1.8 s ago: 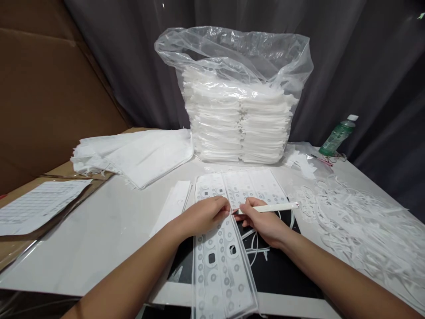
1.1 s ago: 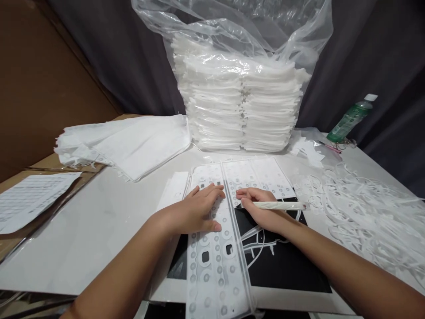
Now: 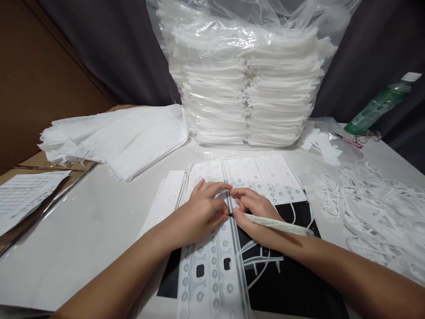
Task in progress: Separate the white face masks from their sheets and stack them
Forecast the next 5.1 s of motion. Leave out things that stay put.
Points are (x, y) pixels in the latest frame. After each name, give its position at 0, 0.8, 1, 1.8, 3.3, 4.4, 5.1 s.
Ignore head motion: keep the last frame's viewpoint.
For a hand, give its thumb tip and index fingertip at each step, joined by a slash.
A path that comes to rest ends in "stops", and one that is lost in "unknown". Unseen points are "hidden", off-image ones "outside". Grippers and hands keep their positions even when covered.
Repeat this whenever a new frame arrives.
white pen-like craft knife: (272, 224) (268, 250) (271, 243) (252, 224) (249, 237) (250, 194) (244, 188)
small stack of white strips: (164, 200) (164, 200) (164, 200) (164, 200) (164, 200) (222, 175) (219, 173)
white mask strip with square hole: (226, 266) (201, 262) (191, 261) (198, 266) hidden hidden hidden
right hand: (235, 211)/(244, 222) (238, 218)/(231, 223) (239, 219)/(240, 230) (218, 219)/(222, 229) (217, 226)/(222, 238) (239, 189)/(249, 174) (236, 185)/(246, 170)

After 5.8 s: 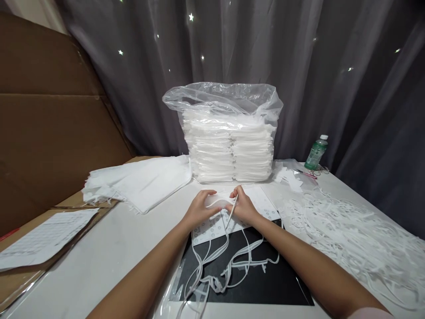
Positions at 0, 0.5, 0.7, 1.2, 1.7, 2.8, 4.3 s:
white pen-like craft knife: (232, 211) (235, 208) (238, 207) (244, 197) (206, 203) (279, 228) (248, 276)
white sheet printed with grey circles: (234, 222) (234, 222) (234, 222) (234, 222) (234, 222) (244, 240) (249, 236)
small stack of white strips: (219, 201) (223, 200) (223, 202) (212, 198) (165, 224) (170, 224) (170, 224)
left hand: (219, 204)/(215, 193) (212, 204)/(217, 197) (207, 209)/(214, 201) (200, 198)/(196, 199) (166, 236)/(162, 229) (209, 240)/(209, 231) (204, 270)/(210, 240)
right hand: (230, 205)/(235, 195) (232, 205)/(237, 196) (233, 205)/(239, 196) (225, 195)/(239, 187) (196, 204)/(205, 196) (275, 218)/(283, 214) (218, 276)/(221, 281)

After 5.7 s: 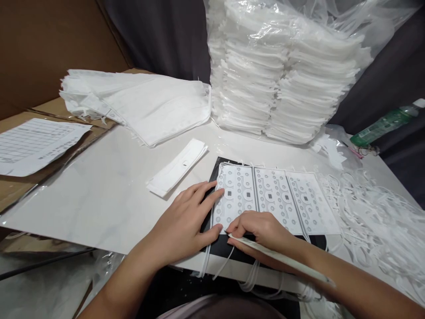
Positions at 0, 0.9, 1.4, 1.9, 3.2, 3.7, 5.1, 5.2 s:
white pen-like craft knife: (279, 257) (307, 258) (304, 224) (308, 208) (283, 247) (290, 246) (278, 262) (277, 261)
left hand: (218, 222)/(225, 193) (218, 232)/(221, 226) (224, 222)/(226, 229) unknown
right hand: (232, 239)/(238, 246) (254, 243)/(262, 246) (258, 218)/(266, 219) (270, 199)/(273, 205) (238, 231)/(253, 225) (247, 225)/(271, 227) (257, 227)/(266, 247) (256, 228)/(265, 246)

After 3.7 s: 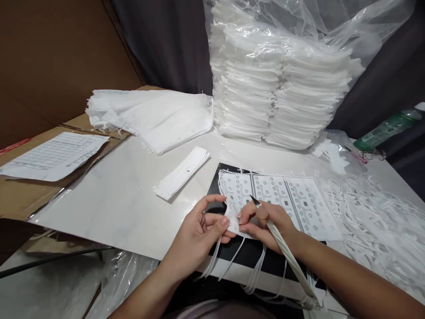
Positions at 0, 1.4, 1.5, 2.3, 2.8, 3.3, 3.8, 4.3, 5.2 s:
white pen-like craft knife: (284, 247) (271, 262) (270, 261) (309, 250) (306, 242) (295, 250) (298, 265) (337, 261) (298, 290)
left hand: (233, 218)/(225, 201) (237, 213)/(226, 194) (237, 213)/(225, 194) (218, 209)/(230, 205) (230, 220)/(238, 198) (232, 228)/(243, 213) (235, 229)/(243, 211) (229, 225)/(239, 213) (245, 250)/(262, 234)
right hand: (244, 227)/(266, 229) (252, 229)/(260, 247) (252, 230)/(260, 246) (268, 237)/(257, 225) (256, 241)/(256, 242) (253, 243)/(256, 245) (252, 241)/(253, 248) (283, 233)/(284, 241) (279, 248)/(270, 250)

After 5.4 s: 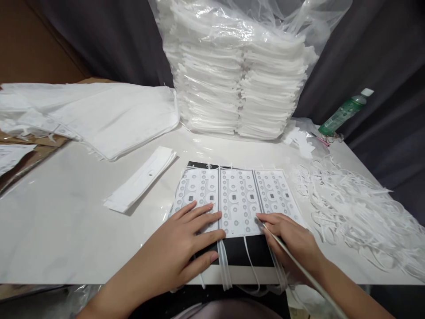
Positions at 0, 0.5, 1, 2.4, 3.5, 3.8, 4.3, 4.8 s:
white pen-like craft knife: (299, 266) (310, 256) (306, 264) (306, 263) (324, 278) (341, 269) (337, 264) (321, 287)
left hand: (213, 253)/(228, 236) (233, 263)/(247, 233) (232, 261)/(245, 234) (235, 263)/(251, 236) (224, 272)/(247, 241) (229, 267)/(246, 235) (247, 266)/(260, 229) (266, 274)/(270, 229)
right hand: (267, 236)/(259, 237) (264, 238)/(265, 244) (263, 239)/(263, 247) (259, 242)/(258, 243) (282, 232)/(280, 235) (286, 240)/(288, 249) (285, 238)/(290, 246) (283, 245)/(276, 246)

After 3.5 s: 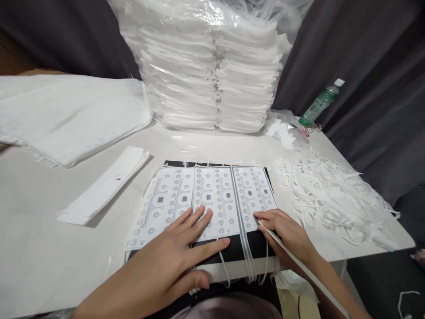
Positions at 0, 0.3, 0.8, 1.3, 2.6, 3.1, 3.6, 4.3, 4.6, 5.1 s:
white pen-like craft knife: (302, 267) (317, 256) (313, 251) (300, 276) (333, 251) (303, 269) (327, 257) (329, 252) (315, 256) (316, 256)
left hand: (206, 276)/(228, 241) (211, 270)/(227, 234) (230, 266)/(242, 226) (249, 270)/(252, 225) (253, 264)/(254, 228) (252, 262)/(254, 227) (242, 240)/(244, 231) (251, 231)/(259, 220) (252, 229)/(259, 219) (248, 232)/(259, 220)
right hand: (264, 226)/(261, 230) (267, 234)/(269, 243) (266, 232)/(271, 240) (264, 239)/(258, 241) (285, 225)/(286, 232) (284, 229)/(276, 225) (287, 214)/(286, 217) (285, 228)/(285, 230) (282, 230)/(279, 233) (283, 235)/(280, 241)

